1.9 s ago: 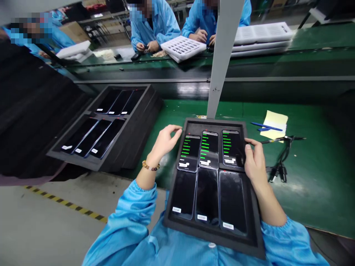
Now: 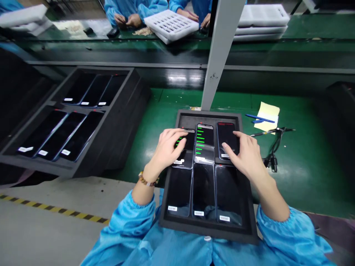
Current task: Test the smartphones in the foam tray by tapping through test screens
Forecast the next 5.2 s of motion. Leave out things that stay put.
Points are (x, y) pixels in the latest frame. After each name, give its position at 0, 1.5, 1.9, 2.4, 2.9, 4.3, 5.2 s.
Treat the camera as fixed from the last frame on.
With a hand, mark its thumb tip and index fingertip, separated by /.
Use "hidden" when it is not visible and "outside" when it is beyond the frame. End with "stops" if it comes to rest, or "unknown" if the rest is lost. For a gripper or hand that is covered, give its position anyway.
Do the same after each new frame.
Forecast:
left hand: (186, 138)/(189, 134) (215, 120)/(200, 122) (211, 114)/(203, 123) (170, 121)/(173, 124) (178, 146)/(183, 151) (168, 159)/(176, 157) (187, 136)/(191, 129)
right hand: (225, 145)/(233, 133) (243, 144)/(239, 137) (228, 132)/(235, 129) (235, 132)/(239, 133) (238, 149)/(229, 150) (228, 163)/(216, 157) (223, 128)/(218, 124)

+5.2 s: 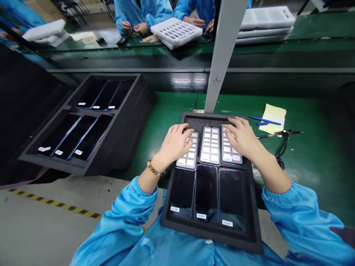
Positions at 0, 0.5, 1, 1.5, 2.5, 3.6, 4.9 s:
left hand: (190, 138)/(194, 131) (181, 138)/(186, 131) (180, 137)/(186, 132) (179, 138)/(186, 131) (176, 153)/(183, 146) (172, 172)/(179, 166) (185, 138)/(190, 132)
right hand: (226, 131)/(222, 126) (216, 132)/(210, 125) (207, 131)/(203, 126) (207, 137)/(203, 126) (205, 150)/(202, 139) (204, 172)/(200, 159) (217, 134)/(214, 128)

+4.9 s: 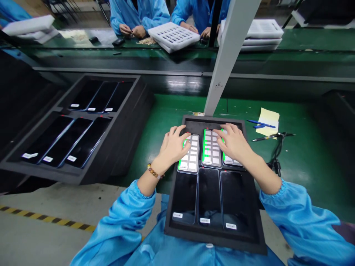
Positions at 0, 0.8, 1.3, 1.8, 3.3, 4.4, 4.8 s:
left hand: (186, 141)/(190, 135) (192, 148)/(199, 141) (190, 171)/(199, 163) (191, 163)/(199, 158) (174, 174)/(181, 171) (184, 163)/(192, 156) (189, 145)/(194, 139)
right hand: (218, 137)/(214, 131) (222, 143)/(218, 137) (225, 164)/(219, 155) (226, 166)/(218, 159) (213, 172)/(205, 164) (219, 154)/(212, 148) (217, 141)/(212, 136)

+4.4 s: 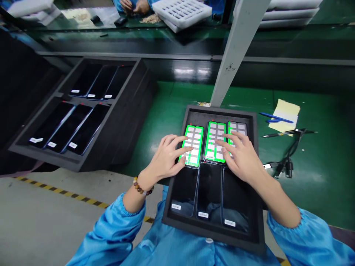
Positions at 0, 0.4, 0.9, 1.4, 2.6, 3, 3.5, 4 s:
left hand: (185, 156)/(194, 149) (191, 138)/(198, 131) (190, 136)/(196, 131) (190, 135)/(196, 129) (180, 141)/(187, 135) (194, 145)/(200, 139) (184, 146)/(189, 140) (187, 147)/(193, 141)
right hand: (224, 149)/(216, 142) (223, 135)/(217, 129) (222, 133)/(217, 127) (222, 130)/(217, 125) (215, 138)/(209, 132) (230, 142)/(222, 136) (218, 145)/(211, 139) (222, 148)/(215, 141)

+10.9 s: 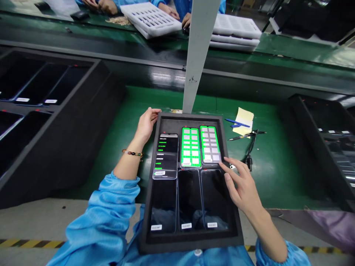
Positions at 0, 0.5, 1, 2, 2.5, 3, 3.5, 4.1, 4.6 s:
right hand: (225, 175)/(218, 162) (216, 173)/(207, 162) (216, 147)/(209, 140) (216, 139)/(210, 132) (215, 143)/(209, 135) (216, 149)/(211, 140) (213, 156)/(207, 146) (220, 164)/(213, 153) (221, 171)/(213, 160)

